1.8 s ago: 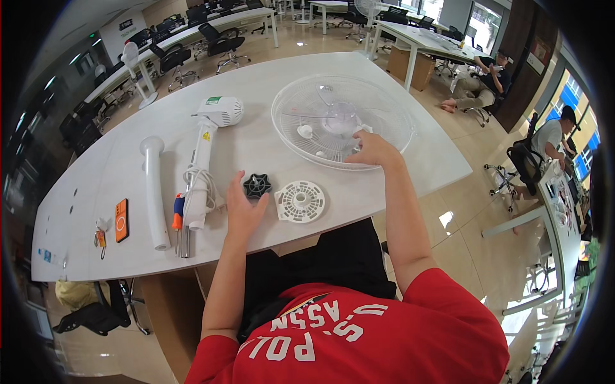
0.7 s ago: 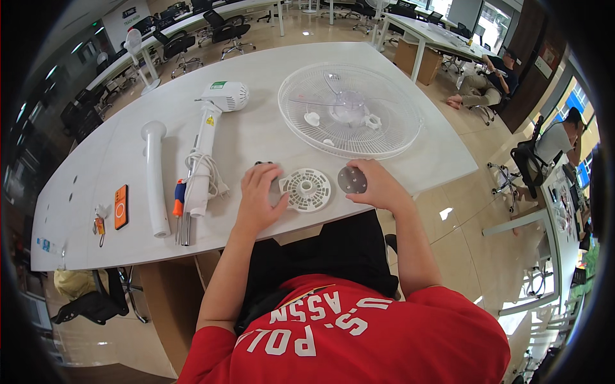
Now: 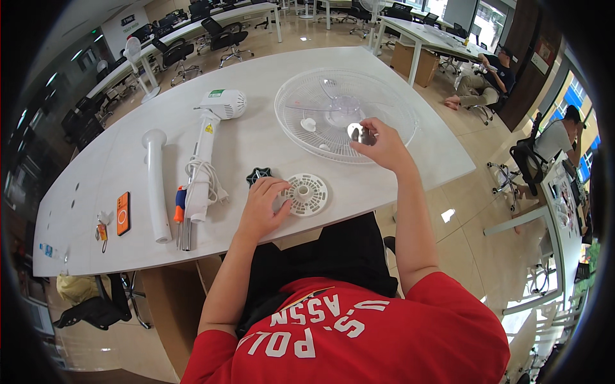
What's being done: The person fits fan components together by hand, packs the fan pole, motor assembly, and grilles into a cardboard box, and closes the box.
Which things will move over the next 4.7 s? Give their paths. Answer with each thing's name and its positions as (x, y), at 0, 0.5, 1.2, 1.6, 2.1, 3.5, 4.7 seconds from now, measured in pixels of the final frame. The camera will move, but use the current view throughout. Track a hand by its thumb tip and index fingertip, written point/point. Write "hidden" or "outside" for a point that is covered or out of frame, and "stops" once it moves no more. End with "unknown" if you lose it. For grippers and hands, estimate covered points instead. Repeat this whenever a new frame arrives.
white round slotted plastic motor cover: (305, 194) (305, 194) (304, 193) (296, 192) (290, 174) (240, 138) (305, 119)
left hand: (289, 202)/(289, 187) (285, 199)/(284, 186) (295, 211)/(290, 183) (298, 217)/(285, 174) (306, 188)/(274, 155) (215, 136)/(237, 128) (308, 108)/(293, 111)
right hand: (354, 145)/(363, 126) (357, 153)/(367, 131) (320, 178)/(322, 166) (301, 194)/(303, 182) (301, 159)/(281, 164) (291, 179)/(282, 181) (315, 171)/(321, 174)

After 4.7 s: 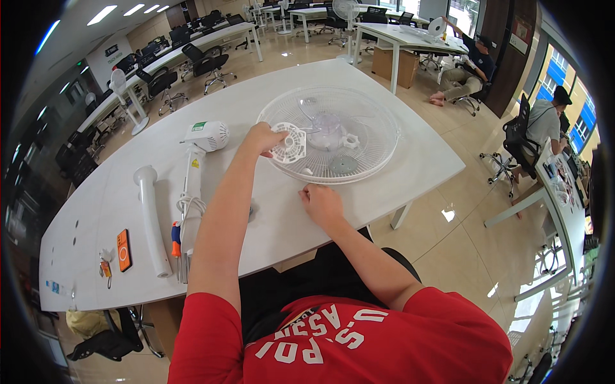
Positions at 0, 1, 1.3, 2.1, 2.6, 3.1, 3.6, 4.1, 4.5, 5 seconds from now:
white round slotted plastic motor cover: (286, 143) (287, 121) (297, 118) stops
dark gray star knob with bolt: (252, 210) (252, 210) (252, 210) (241, 210) (242, 210) (238, 211) (235, 214) (255, 218) (290, 213) (289, 213)
left hand: (288, 132)/(275, 137) (275, 117)/(273, 124) (244, 171)/(238, 167) (257, 222)/(225, 199) (258, 222)/(223, 198) (252, 222)/(221, 198) (248, 221)/(217, 201) (268, 233)/(240, 198) (301, 229)/(277, 192) (302, 228)/(277, 194)
right hand: (302, 194)/(309, 195) (294, 195)/(301, 197) (287, 198)/(292, 197) (234, 192)/(232, 194) (239, 174)/(232, 184) (260, 245)/(260, 230) (257, 220)/(259, 218) (315, 171)/(316, 162) (342, 177)/(349, 151) (344, 173)/(346, 147)

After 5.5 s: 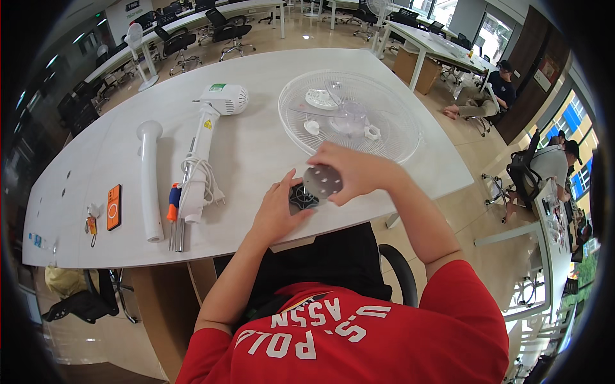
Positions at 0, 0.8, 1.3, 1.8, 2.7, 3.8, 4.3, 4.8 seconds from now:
round perforated metal disc: (323, 180) (303, 188) (303, 189) (298, 189) (303, 190) (302, 192) stops
dark gray star knob with bolt: (303, 196) (297, 201) (296, 202) (292, 203) stops
left hand: (310, 213)/(292, 170) (311, 213)/(274, 163) (312, 213)/(273, 162) (310, 213)/(273, 162) (308, 216)/(286, 164) (306, 214)/(282, 165) (307, 214)/(279, 162) (306, 211)/(273, 161)
right hand: (336, 196)/(317, 159) (317, 205)/(297, 177) (313, 206)/(302, 180) (305, 205)/(310, 181) (310, 209)/(310, 183) (320, 214)/(314, 178) (310, 232)/(287, 186) (305, 218)/(294, 172)

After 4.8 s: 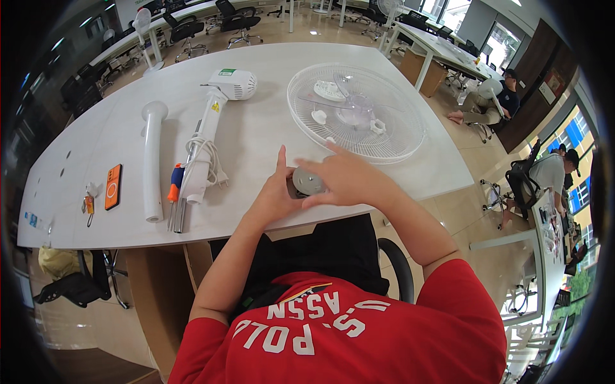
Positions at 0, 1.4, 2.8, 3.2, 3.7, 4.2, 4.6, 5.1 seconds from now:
round perforated metal disc: (308, 180) (330, 170) (283, 143) (288, 146) (277, 140) (279, 144) (276, 146) (273, 152)
dark gray star knob with bolt: (295, 189) hidden (278, 159) (286, 165) (278, 158) (280, 161) (276, 163) (271, 170)
left hand: (310, 198)/(280, 145) (325, 198)/(309, 149) (274, 159)/(277, 143) (270, 160)/(282, 145) (263, 155)/(272, 141) (262, 157)/(276, 142) (251, 154)/(279, 147) (249, 153)/(279, 147)
right hand: (309, 203)/(300, 157) (320, 180)/(311, 155) (300, 201)/(292, 176) (307, 159)/(306, 141) (294, 263)/(279, 244) (308, 204)/(303, 203) (306, 201)/(304, 199) (309, 187)/(305, 181)

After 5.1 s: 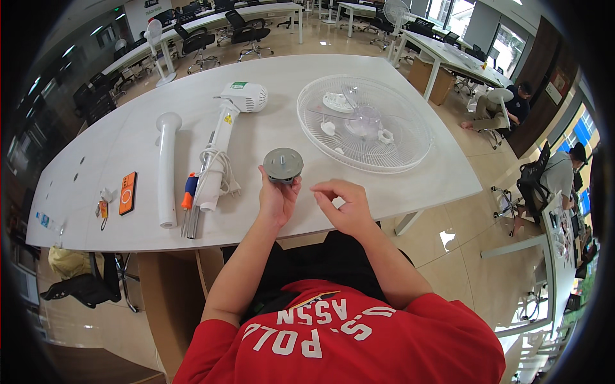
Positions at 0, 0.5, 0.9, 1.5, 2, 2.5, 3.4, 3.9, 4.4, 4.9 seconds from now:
round perforated metal disc: (283, 163) (284, 165) (285, 166) (285, 164) (284, 166) (303, 172) (308, 171) (304, 166) (293, 170) (290, 171)
dark gray star knob with bolt: (282, 180) (283, 182) (285, 183) (283, 181) (283, 183) (292, 187) (302, 179) (294, 173) (292, 183) (286, 185)
left hand: (260, 164)/(289, 158) (260, 163)/(291, 160) (265, 164)/(294, 160) (262, 165)/(289, 163) (261, 165)/(289, 161) (278, 166)/(303, 162) (292, 176)/(299, 165) (287, 168)/(299, 162) (277, 166)/(303, 166) (271, 165)/(299, 165)
right hand: (317, 196)/(313, 190) (317, 185)/(314, 174) (300, 194)/(300, 156) (300, 206)/(295, 187) (309, 196)/(303, 179) (301, 195)/(305, 153) (310, 163)/(305, 163) (302, 176)/(302, 161) (319, 169)/(316, 139) (306, 180)/(304, 146)

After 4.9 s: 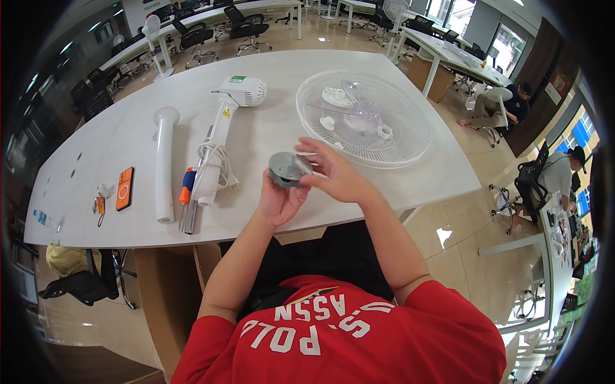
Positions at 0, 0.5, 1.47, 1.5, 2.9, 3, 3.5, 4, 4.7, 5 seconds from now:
round perforated metal disc: (289, 165) (287, 164) (281, 154) (282, 155) (303, 154) (296, 163) (298, 162) (289, 158) (281, 168) (288, 172)
dark gray star knob with bolt: (285, 180) (287, 180) (281, 163) (282, 163) (299, 147) (296, 150) (295, 152) (282, 163) (277, 179) (282, 186)
left hand: (271, 160)/(299, 159) (270, 161)/(297, 156) (260, 156)/(293, 155) (261, 156)/(293, 155) (265, 159)/(282, 153) (261, 160)/(278, 154) (264, 162)/(278, 153) (267, 162)/(280, 156) (268, 165)/(284, 156) (276, 165)/(294, 159)
right hand: (305, 174)/(304, 140) (306, 166)/(299, 142) (349, 150)/(332, 153) (342, 149)/(328, 151) (305, 147)/(294, 146) (298, 155)/(286, 150) (299, 159)/(288, 155) (293, 152)/(294, 157) (275, 186)/(283, 151) (289, 190)/(286, 154)

